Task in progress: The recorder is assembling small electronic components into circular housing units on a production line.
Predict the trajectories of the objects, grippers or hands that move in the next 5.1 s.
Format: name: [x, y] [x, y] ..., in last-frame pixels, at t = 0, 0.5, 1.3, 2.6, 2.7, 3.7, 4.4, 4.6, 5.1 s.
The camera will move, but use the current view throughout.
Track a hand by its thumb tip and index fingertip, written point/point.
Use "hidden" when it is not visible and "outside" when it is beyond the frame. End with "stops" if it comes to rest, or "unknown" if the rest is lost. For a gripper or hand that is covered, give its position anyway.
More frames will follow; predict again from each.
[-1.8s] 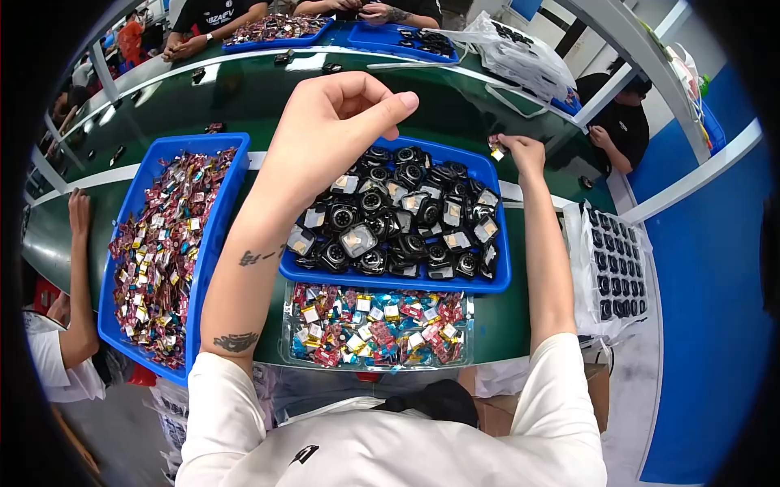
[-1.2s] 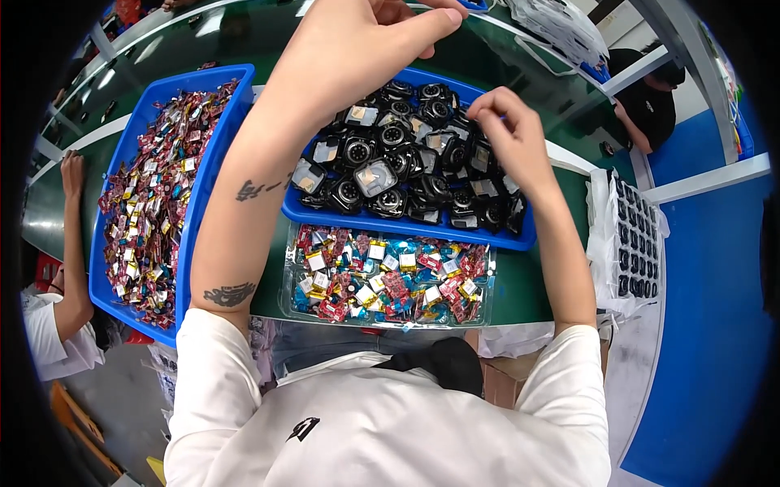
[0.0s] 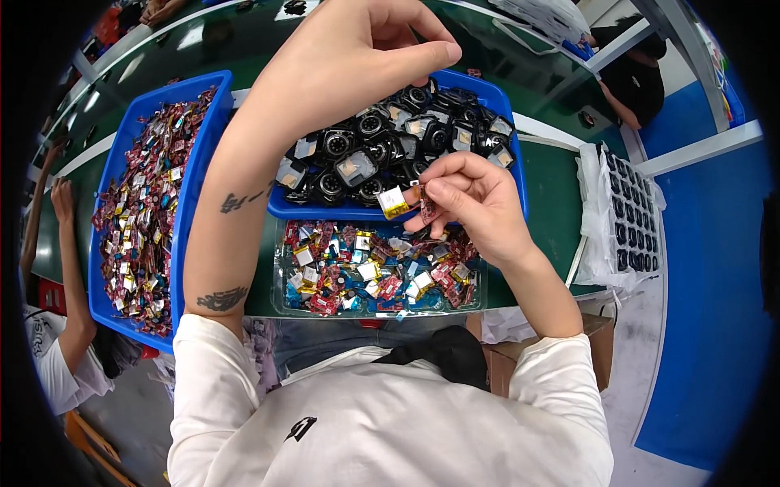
red circuit board with wired battery: [414, 202] [435, 152] [503, 49] [403, 4] [398, 4] [483, 54] [477, 64] [477, 65] [489, 67]
black watch housing: hidden hidden hidden [442, 89] [438, 93] [460, 68] [462, 67] [464, 67] [480, 63]
left hand: [457, 55]/[444, 62] [460, 57]/[445, 56] [427, 85]/[416, 77] [404, 2]/[403, 8] outside/[399, 4] [434, 59]/[431, 63] [427, 60]/[426, 65] [429, 62]/[426, 68] [447, 63]/[438, 61]
right hand: [431, 187]/[420, 179] [447, 147]/[428, 115] [453, 84]/[450, 65] [442, 90]/[444, 89] [444, 96]/[444, 89] [451, 70]/[459, 31] [449, 69]/[450, 46] [452, 67]/[451, 46] [468, 59]/[468, 43]

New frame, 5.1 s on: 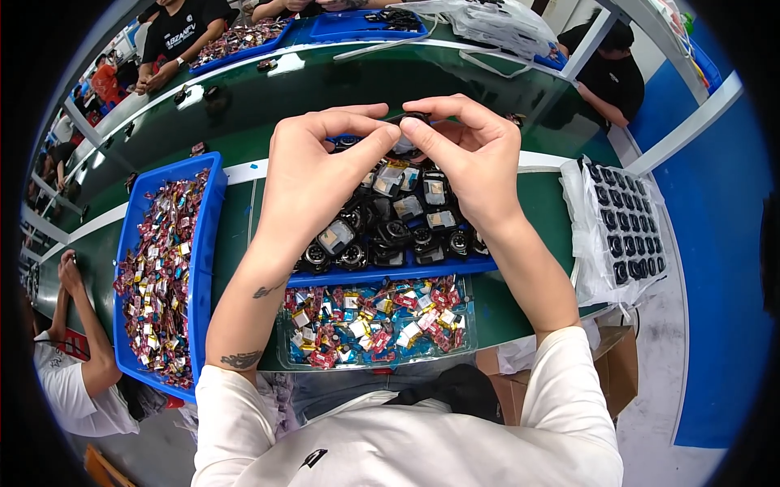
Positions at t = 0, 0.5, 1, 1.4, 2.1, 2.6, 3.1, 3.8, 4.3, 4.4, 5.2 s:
red circuit board with wired battery: [390, 152] [399, 130] [407, 129] [407, 113] [410, 220] [555, 112] [550, 118] [533, 144] stops
black watch housing: [408, 131] [420, 120] [424, 124] [423, 115] [421, 183] [555, 109] [550, 115] [530, 139] stops
red circuit board with wired battery: hidden hidden hidden hidden hidden hidden hidden [401, 298] [419, 244] [423, 240] [435, 224]
left hand: [389, 133]/[385, 128] [396, 134]/[388, 135] [399, 134]/[397, 131] [398, 130]/[390, 126] [384, 196]/[393, 174] [351, 113]/[362, 84] [358, 114]/[365, 93] [365, 124]/[369, 108] [405, 224]/[417, 201] [407, 239]/[422, 217] [425, 221]/[423, 207]
right hand: [408, 123]/[406, 105] [426, 111]/[428, 94] [418, 123]/[442, 113] [421, 120]/[433, 110] [415, 228]/[404, 222] [533, 119]/[553, 110] [540, 134]/[562, 134] [411, 287]/[409, 270] [425, 240]/[420, 232] [432, 232]/[427, 223] [445, 227]/[443, 214]

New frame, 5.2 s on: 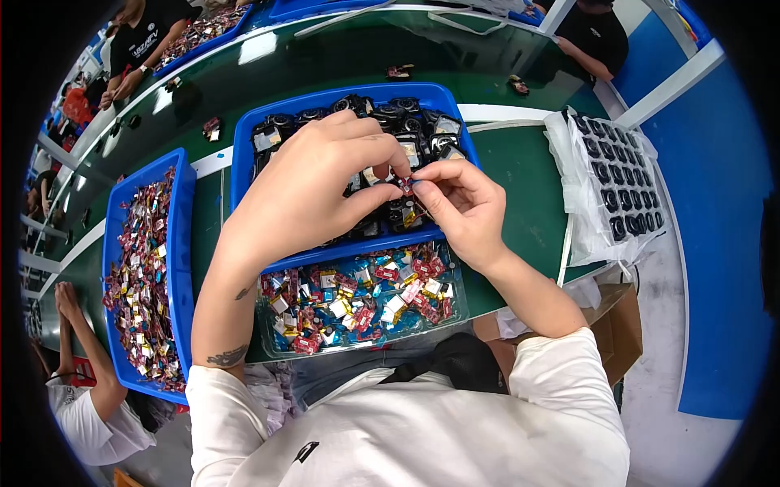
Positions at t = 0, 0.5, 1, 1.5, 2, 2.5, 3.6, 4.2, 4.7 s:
red circuit board with wired battery: [406, 187] [399, 183] [379, 179] [386, 178] [382, 173] [382, 191] [390, 187] [378, 180] [384, 181]
left hand: [393, 186]/[388, 170] [380, 168]/[370, 158] [359, 170]/[359, 159] [365, 171]/[362, 159] [372, 173]/[364, 165] [374, 195]/[375, 185] [391, 182]/[381, 173] [395, 201]/[384, 196] [407, 202]/[395, 196]
right hand: [418, 190]/[415, 177] [417, 194]/[418, 186] [410, 210]/[407, 200] [400, 218]/[406, 176] [400, 210]/[398, 184] [420, 204]/[406, 186] [415, 188]/[416, 175] [428, 197]/[416, 199] [412, 204]/[407, 200]

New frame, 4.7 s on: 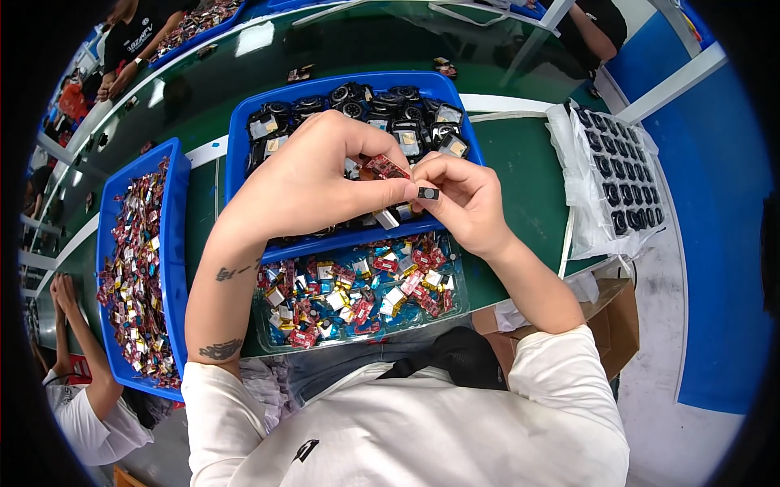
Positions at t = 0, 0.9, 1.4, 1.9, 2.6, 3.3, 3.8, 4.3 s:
red circuit board with wired battery: [385, 169] [339, 125] [318, 125] [320, 127] [371, 147] [369, 149] [373, 148] [385, 153]
left hand: [409, 190]/[396, 184] [381, 145]/[369, 143] [382, 139]/[368, 139] [385, 142]/[371, 146] [383, 157]/[377, 149] [380, 156]/[368, 148] [383, 154]/[371, 147] [394, 158]/[385, 149]
right hand: [413, 193]/[408, 188] [379, 211]/[375, 196] [372, 260]/[374, 249] [375, 209]/[371, 169] [405, 167]/[397, 142] [400, 169]/[393, 144] [403, 165]/[397, 142] [416, 155]/[408, 139]

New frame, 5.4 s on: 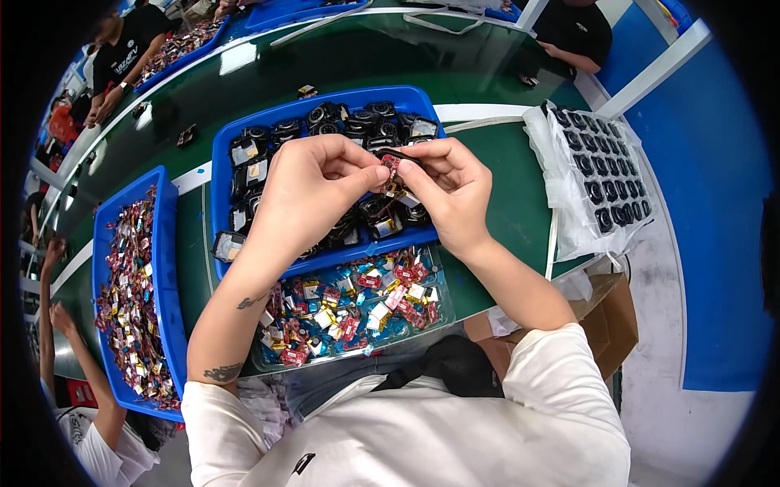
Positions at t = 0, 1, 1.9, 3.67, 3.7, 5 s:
red circuit board with wired battery: [391, 167] [428, 66] [375, 83] stops
black watch housing: [399, 161] [433, 63] [376, 85] stops
red circuit board with wired battery: hidden hidden hidden [375, 204] [375, 205] [381, 184]
left hand: [378, 170]/[371, 167] [316, 115]/[305, 123] [340, 124]/[322, 143] [359, 214]/[383, 164] [359, 213]/[383, 164] [378, 184]/[375, 177]
right hand: [402, 166]/[404, 151] [440, 60]/[441, 62] [408, 203]/[397, 190] [394, 202]/[388, 178] [393, 202]/[387, 178] [408, 176]/[382, 163]

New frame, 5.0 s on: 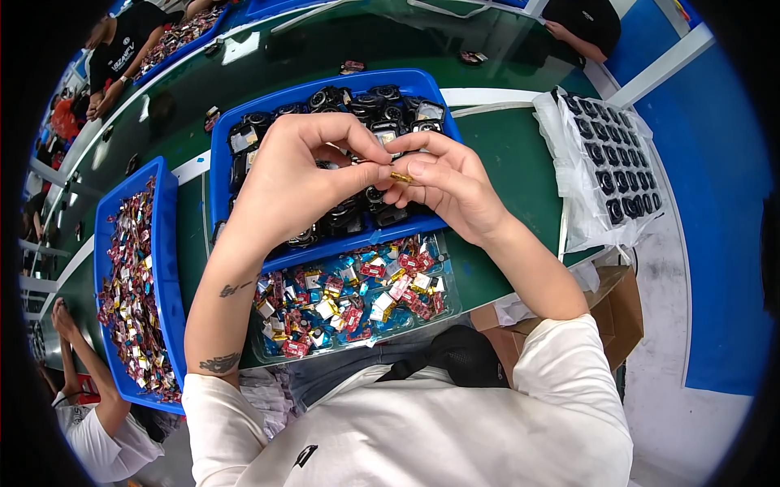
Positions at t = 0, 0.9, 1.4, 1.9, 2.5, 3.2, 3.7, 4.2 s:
red circuit board with wired battery: [384, 170] [370, 169] [360, 174] [317, 145] [323, 144] [359, 171] [356, 167] [366, 168]
black watch housing: hidden hidden hidden hidden [415, 185] [401, 164] stops
left hand: [381, 171]/[377, 164] [374, 175]/[375, 156] [381, 182]/[375, 178] [353, 148]/[345, 149] [358, 149]/[349, 149] [382, 169]/[371, 174] [374, 164]/[366, 170] [386, 167]/[376, 166]
right hand: [412, 162]/[385, 149] [397, 173]/[391, 159] [413, 162]/[407, 166] [411, 196]/[391, 156] [408, 189]/[399, 172] [404, 171]/[394, 141] [396, 177]/[388, 150] [405, 166]/[398, 150]

